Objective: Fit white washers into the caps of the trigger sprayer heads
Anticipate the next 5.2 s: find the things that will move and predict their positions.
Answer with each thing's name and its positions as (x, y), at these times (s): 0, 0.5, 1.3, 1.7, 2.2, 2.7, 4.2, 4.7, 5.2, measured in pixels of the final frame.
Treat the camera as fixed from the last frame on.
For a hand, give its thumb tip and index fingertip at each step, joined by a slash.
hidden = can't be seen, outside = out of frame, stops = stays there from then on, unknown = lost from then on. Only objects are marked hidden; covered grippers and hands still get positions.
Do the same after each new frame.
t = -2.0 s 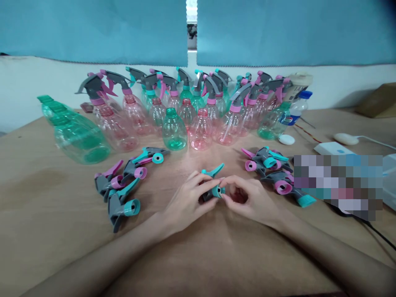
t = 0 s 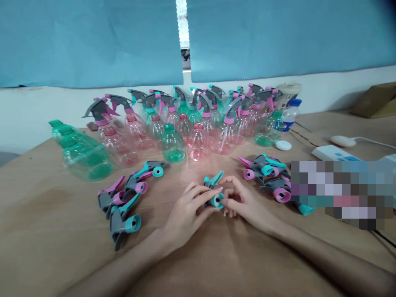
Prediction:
teal and grey trigger sprayer head: (213, 196) (209, 191) (225, 178) (267, 170) (262, 177) stops
teal and grey trigger sprayer head: (151, 169) (151, 169) (151, 169) (151, 169) (151, 169) (149, 173) (183, 211) (190, 208) (185, 200)
left hand: (216, 208)/(224, 192) (215, 204)/(220, 189) (229, 189)/(234, 177) (262, 176)/(276, 166) (208, 177)/(217, 175) (144, 175)/(148, 171) (196, 204)/(195, 198) (202, 206)/(201, 194) (194, 197)/(192, 181)
right hand: (221, 202)/(219, 188) (220, 199)/(219, 185) (231, 208)/(225, 210) (233, 213)/(226, 215) (224, 210)/(221, 211) (218, 204)/(217, 205) (187, 240)/(187, 191) (198, 221)/(196, 186) (201, 210)/(196, 182)

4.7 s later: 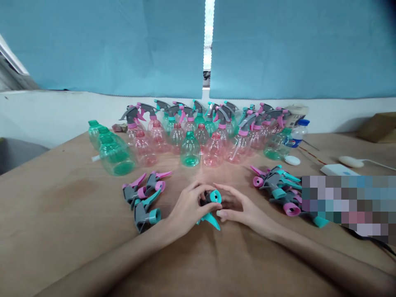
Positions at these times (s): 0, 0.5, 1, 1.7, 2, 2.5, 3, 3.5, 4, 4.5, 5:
teal and grey trigger sprayer head: (209, 205) (205, 197) (209, 199) (207, 191) (207, 191) (209, 192) (208, 193) (207, 195) (209, 197) stops
left hand: (219, 205)/(217, 194) (212, 195)/(210, 181) (216, 200)/(213, 184) (211, 195)/(213, 183) (211, 194)/(212, 181) (213, 195)/(215, 182) (212, 196)/(216, 185) (214, 196)/(214, 181) (218, 201)/(216, 187) (217, 202)/(216, 187) (216, 199)/(217, 186)
right hand: (218, 215)/(214, 186) (219, 208)/(215, 182) (219, 194)/(214, 179) (216, 219)/(212, 191) (215, 216)/(213, 190) (213, 213)/(213, 191) (214, 212)/(215, 192) stops

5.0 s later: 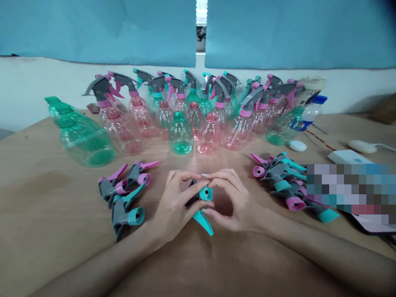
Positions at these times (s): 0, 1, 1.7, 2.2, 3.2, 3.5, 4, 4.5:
left hand: (208, 198)/(210, 183) (209, 201)/(214, 190) (211, 204)/(214, 194) (210, 204)/(213, 190) (208, 202)/(209, 190) (210, 204)/(211, 194) (210, 206)/(211, 198) (200, 191)/(201, 180)
right hand: (207, 213)/(206, 188) (208, 212)/(213, 200) (207, 198)/(207, 197) (212, 198)/(207, 202) (215, 197)/(209, 195) (213, 199)/(208, 199) (214, 198)/(212, 202) (223, 187)/(218, 189)

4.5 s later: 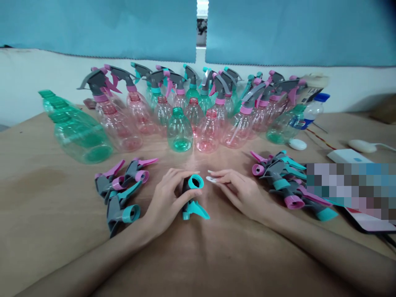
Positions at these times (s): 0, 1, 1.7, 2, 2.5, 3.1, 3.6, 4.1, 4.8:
teal and grey trigger sprayer head: (193, 195) (197, 199) (197, 198) (197, 201) (203, 206) (201, 206) (200, 207) (200, 209) (200, 211)
small white washer: (212, 179) (210, 198) (216, 172) (215, 172) (208, 192) (208, 196) (209, 196) hidden hidden
left hand: (198, 189)/(199, 178) (205, 195)/(203, 180) (205, 195)/(203, 180) (207, 199)/(205, 182) (213, 205)/(209, 189) (210, 204)/(208, 187) (214, 207)/(207, 189) (215, 211)/(210, 192) (215, 213)/(211, 195)
right hand: (221, 185)/(216, 187) (217, 201)/(214, 202) (218, 174)/(213, 171) (217, 175)/(213, 170) (216, 188)/(211, 188) (219, 182)/(221, 179) (215, 203)/(211, 194) (216, 203)/(209, 184) (216, 205)/(212, 183)

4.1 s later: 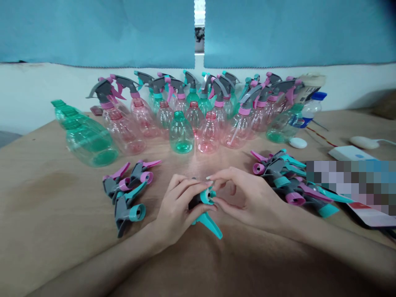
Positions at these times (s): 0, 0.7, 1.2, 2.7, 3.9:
teal and grey trigger sprayer head: (202, 205) (204, 208) (203, 208) (205, 206) (297, 187)
left hand: (216, 207)/(212, 189) (217, 209)/(212, 192) (217, 208)/(214, 191) (208, 208)/(212, 191) (187, 209)/(196, 202)
right hand: (217, 200)/(210, 182) (217, 202)/(212, 180) (216, 201)/(212, 186) (208, 208)/(207, 184) (304, 199)/(293, 185)

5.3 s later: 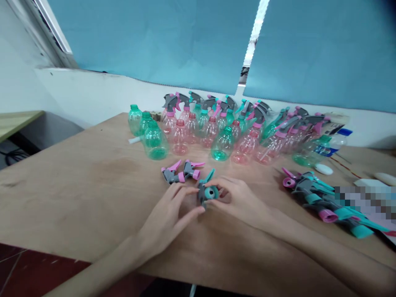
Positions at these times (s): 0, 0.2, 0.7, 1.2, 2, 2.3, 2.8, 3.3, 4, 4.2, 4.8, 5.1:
teal and grey trigger sprayer head: (207, 193) (225, 195) (249, 217) (237, 194) (209, 179) (205, 175) stops
pink and grey trigger sprayer head: (172, 174) (172, 174) (172, 174) (177, 173) (181, 183) (207, 197) (253, 194) (258, 192) (258, 195) (257, 193) (256, 191) (259, 196)
left hand: (200, 206)/(199, 193) (211, 225)/(210, 197) (249, 229)/(254, 209) (193, 178)/(188, 162) (191, 192)/(188, 183) (219, 211)/(217, 197) (265, 206)/(266, 195) (267, 199)/(269, 190) (270, 202)/(273, 194) (271, 200)/(272, 190) (269, 198)/(271, 189) (272, 205)/(275, 194)
right hand: (210, 199)/(205, 190) (224, 202)/(225, 190) (242, 226)/(260, 218) (238, 203)/(238, 191) (207, 192)/(209, 180) (232, 192)/(223, 177) (274, 186)/(271, 184) (274, 209)/(269, 193) (271, 210)/(267, 193) (271, 209)/(266, 190) (270, 209)/(264, 190) (272, 209)/(269, 196)

